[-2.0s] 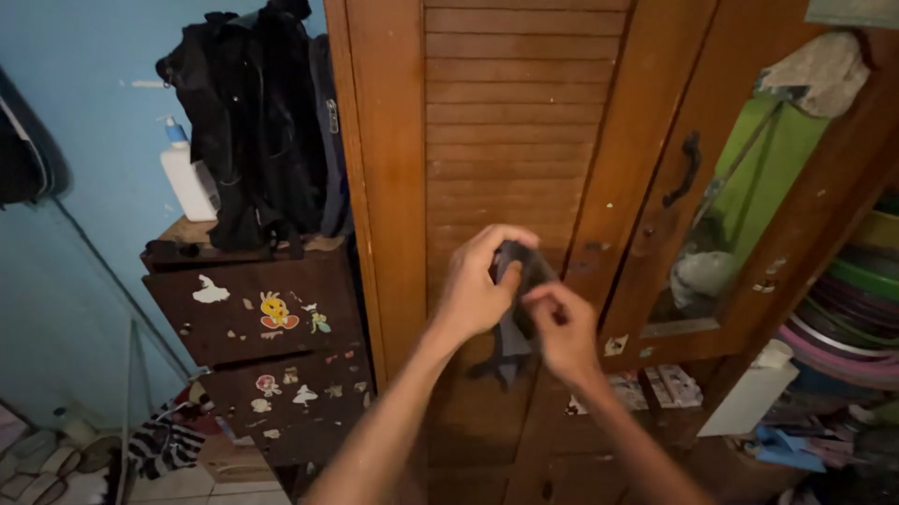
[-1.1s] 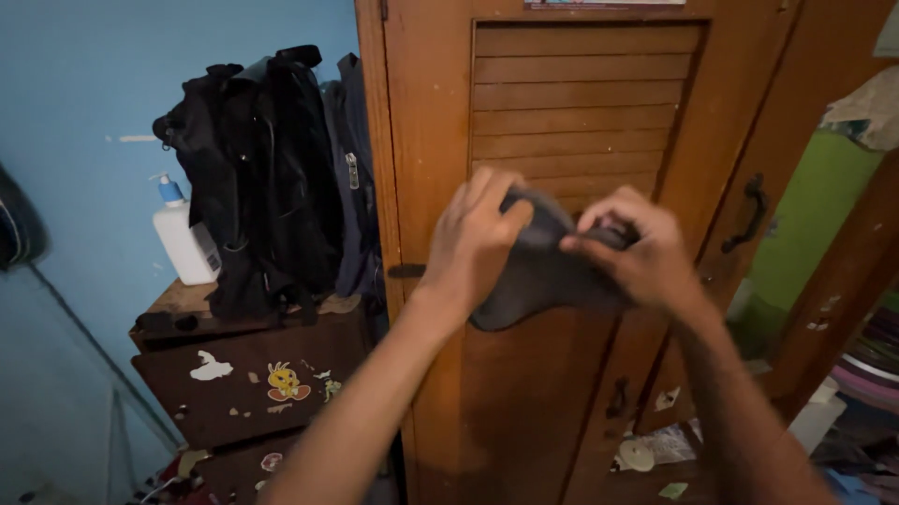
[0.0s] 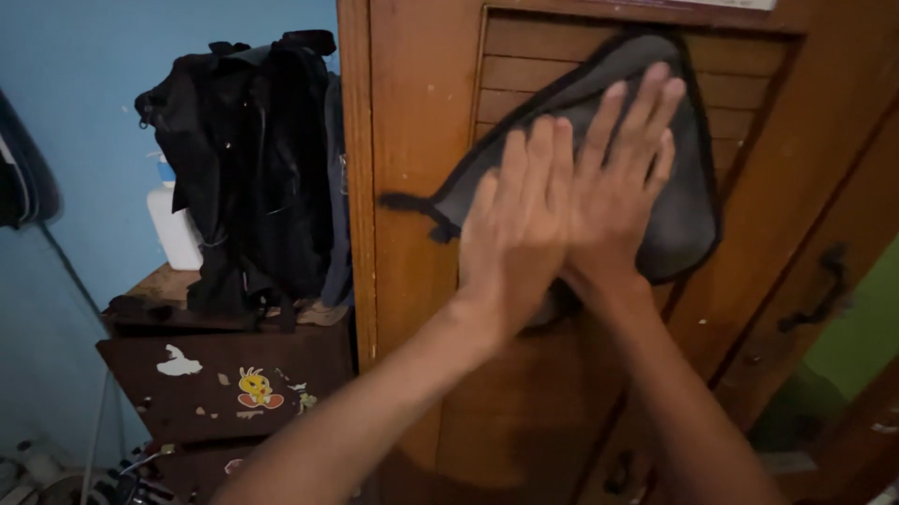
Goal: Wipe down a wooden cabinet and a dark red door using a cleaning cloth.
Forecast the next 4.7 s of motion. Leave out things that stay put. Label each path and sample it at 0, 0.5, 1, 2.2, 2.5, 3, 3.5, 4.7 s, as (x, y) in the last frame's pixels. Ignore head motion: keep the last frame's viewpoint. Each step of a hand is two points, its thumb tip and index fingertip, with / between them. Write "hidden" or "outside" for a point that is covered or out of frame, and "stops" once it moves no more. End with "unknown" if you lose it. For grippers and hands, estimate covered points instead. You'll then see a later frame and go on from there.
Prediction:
gray and yellow-green cleaning cloth: (583, 175) (569, 199) (556, 214) (616, 251) (613, 238) (585, 284) (560, 214) (415, 183)
left hand: (547, 179)/(549, 122) (539, 212)/(529, 140) (494, 247)/(519, 187) (598, 332)/(606, 226) (635, 309)/(628, 181) (597, 298)/(590, 227) (544, 172)/(556, 102) (408, 189)/(402, 124)
right hand: (548, 153)/(623, 95) (554, 190)/(613, 127) (527, 184)/(551, 131) (597, 224)/(644, 182) (629, 186)/(667, 139) (573, 270)/(613, 218) (572, 150)/(592, 78) (408, 219)/(432, 155)

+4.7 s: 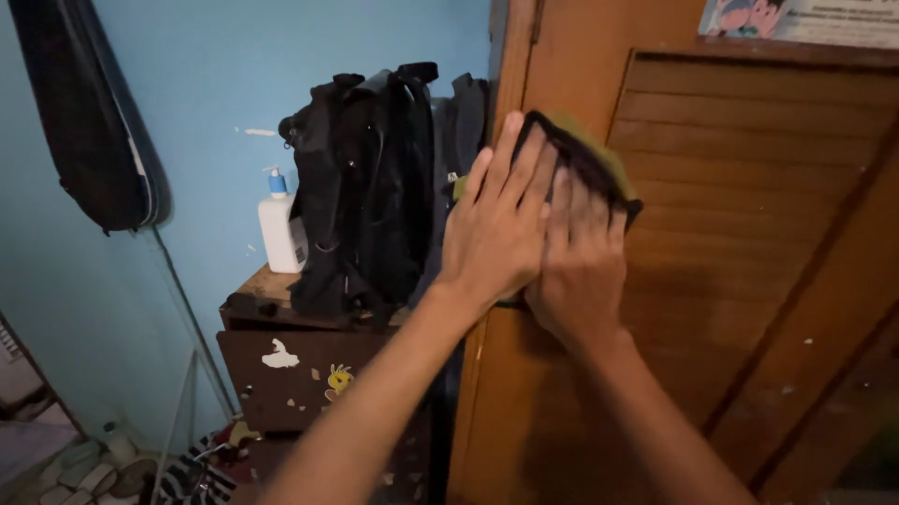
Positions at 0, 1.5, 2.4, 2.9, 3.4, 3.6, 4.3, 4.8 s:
gray and yellow-green cleaning cloth: (548, 196) (576, 81) outside (897, 67) (854, 188) (821, 261) (848, 195) (770, 319)
left hand: (544, 201)/(544, 144) (708, 46)/outside outside outside outside (883, 320)/outside outside (861, 359)/(822, 284)
right hand: (534, 229)/(565, 172) (597, 93)/(603, 31) (867, 139)/outside (843, 115)/outside (784, 237)/(875, 166) (758, 301)/(843, 237) (793, 241)/(876, 171) (722, 359)/(770, 299)

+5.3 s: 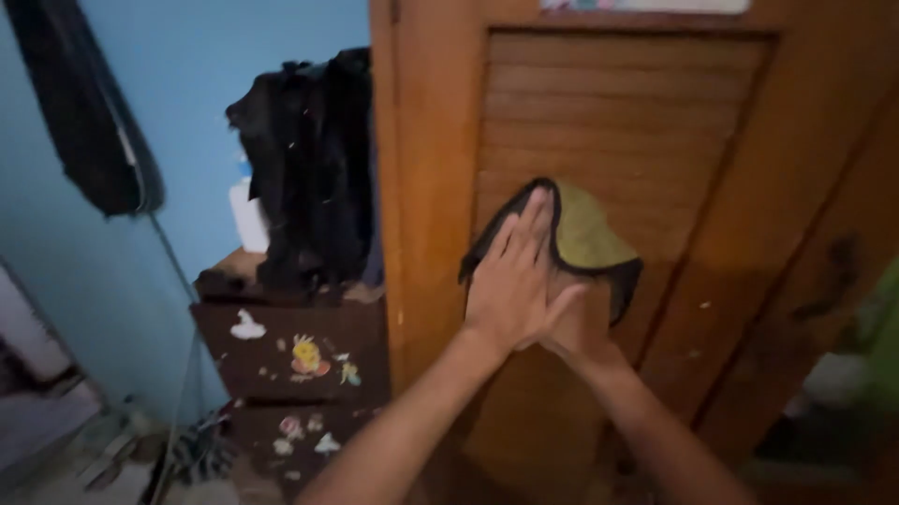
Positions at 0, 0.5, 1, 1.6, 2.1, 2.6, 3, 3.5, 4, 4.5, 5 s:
gray and yellow-green cleaning cloth: (555, 255) (523, 281) (475, 196) (408, 194) (389, 28) (419, 101) (425, 137) (420, 183) (398, 200) (403, 203) (403, 192)
left hand: (585, 285)/(544, 212) (479, 246)/(478, 197) (425, 138)/(428, 110) (369, 158)/(351, 125) (351, 114)/(343, 62) (428, 77)/(393, 29) (445, 125)/(385, 71) (434, 208)/(385, 151) (348, 395)/(368, 357) (383, 305)/(393, 271) (395, 211)/(376, 157)
right hand: (512, 289)/(533, 234) (508, 284)/(528, 233) (456, 197)/(478, 127) (387, 182)/(412, 118) (374, 28)/outside (401, 99)/(424, 32) (383, 129)/(406, 77) (398, 175)/(414, 131) (350, 218)/(412, 147) (395, 194)/(433, 141) (396, 207)/(423, 151)

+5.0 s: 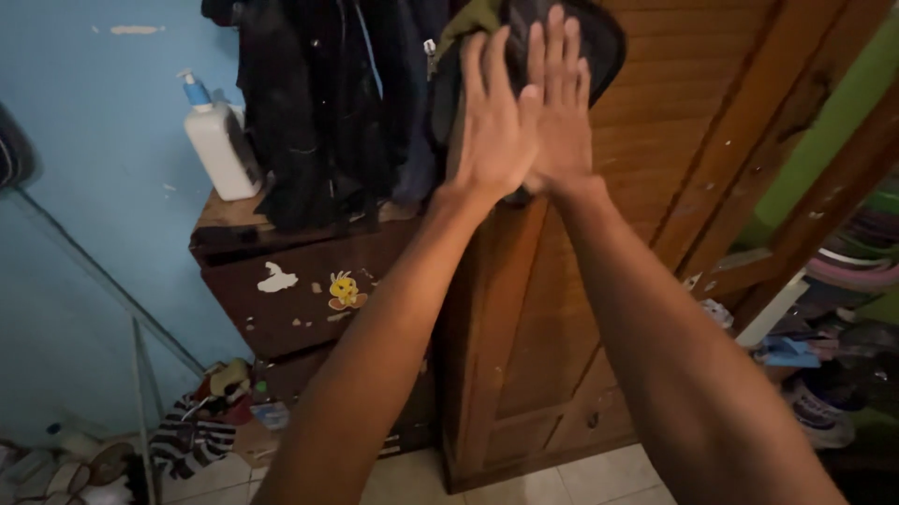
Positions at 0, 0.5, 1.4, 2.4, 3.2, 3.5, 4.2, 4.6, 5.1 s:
gray and yellow-green cleaning cloth: (520, 77) (510, 179) (636, 164) outside outside outside outside (797, 29) (722, 135)
left hand: (521, 98)/(499, 38) (514, 178)/(465, 138) (678, 185)/(665, 128) outside outside outside outside (823, 43)/outside (735, 156)/(722, 113)
right hand: (494, 99)/(537, 27) (491, 193)/(511, 134) (608, 200)/(647, 149) (760, 3)/outside outside (837, 6)/outside (834, 21)/outside (764, 61)/outside (691, 172)/(741, 109)

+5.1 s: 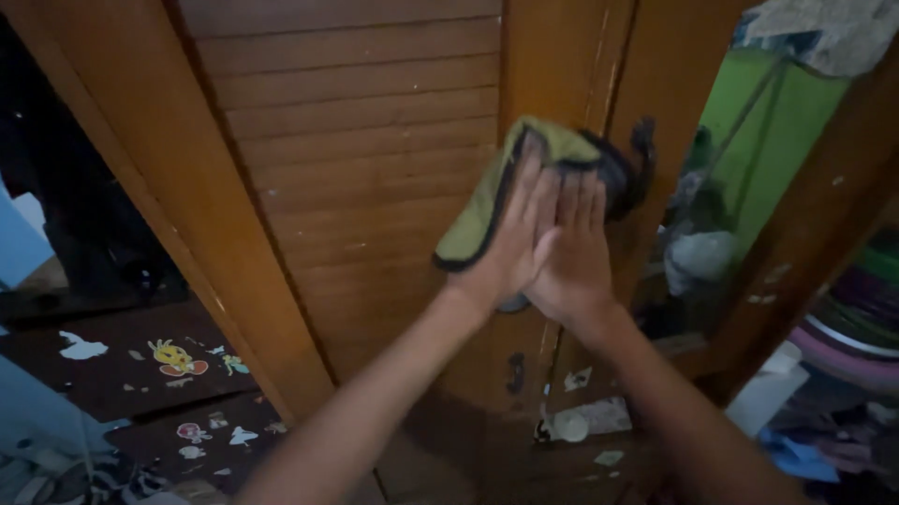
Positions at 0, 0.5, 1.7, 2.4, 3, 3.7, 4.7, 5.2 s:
gray and yellow-green cleaning cloth: (537, 203) (437, 254) (195, 192) (369, 256) (504, 253) (502, 325) (319, 332) (332, 396)
left hand: (559, 231)/(542, 174) (462, 273)/(424, 213) (234, 215)/(185, 152) (381, 268)/(362, 208) (533, 254)/(539, 193) (521, 339)/(524, 292) (326, 337)/(320, 312) (340, 394)/(333, 381)
right hand: (500, 250)/(550, 172) (442, 292)/(468, 229) (224, 222)/(226, 174) (388, 261)/(414, 219) (519, 272)/(541, 229) (516, 346)/(533, 304) (326, 356)/(333, 317) (323, 426)/(335, 380)

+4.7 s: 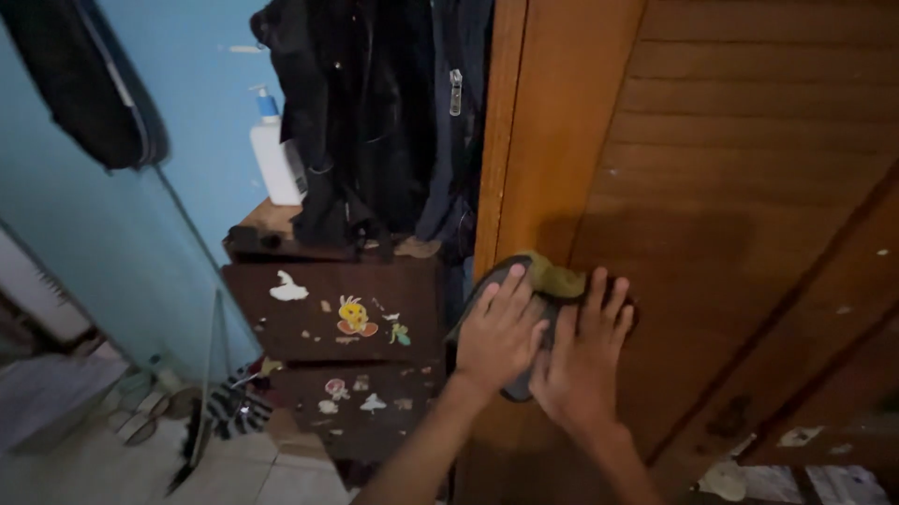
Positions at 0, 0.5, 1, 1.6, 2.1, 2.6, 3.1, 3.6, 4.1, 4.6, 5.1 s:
gray and yellow-green cleaning cloth: (541, 316) (511, 383) (486, 442) (488, 357) (500, 317) (498, 384) (515, 362) (642, 362) (599, 367) (603, 386) (624, 390)
left hand: (543, 322)/(537, 295) (511, 382)/(504, 367) (495, 424)/(494, 403) (507, 330)/(512, 310) (507, 292)/(514, 287) (517, 388)/(510, 360) (535, 358)/(532, 328) (659, 367)/(679, 335) (613, 367)/(621, 338) (614, 368)/(618, 352) (620, 381)/(648, 365)
right hand: (549, 341)/(568, 303) (506, 411)/(529, 368) (484, 482)/(495, 448) (475, 391)/(506, 347) (511, 346)/(517, 332) (502, 401)/(524, 360) (516, 379)/(553, 335) (648, 388)/(692, 353) (594, 386)/(626, 345) (594, 421)/(632, 374) (603, 413)/(648, 376)

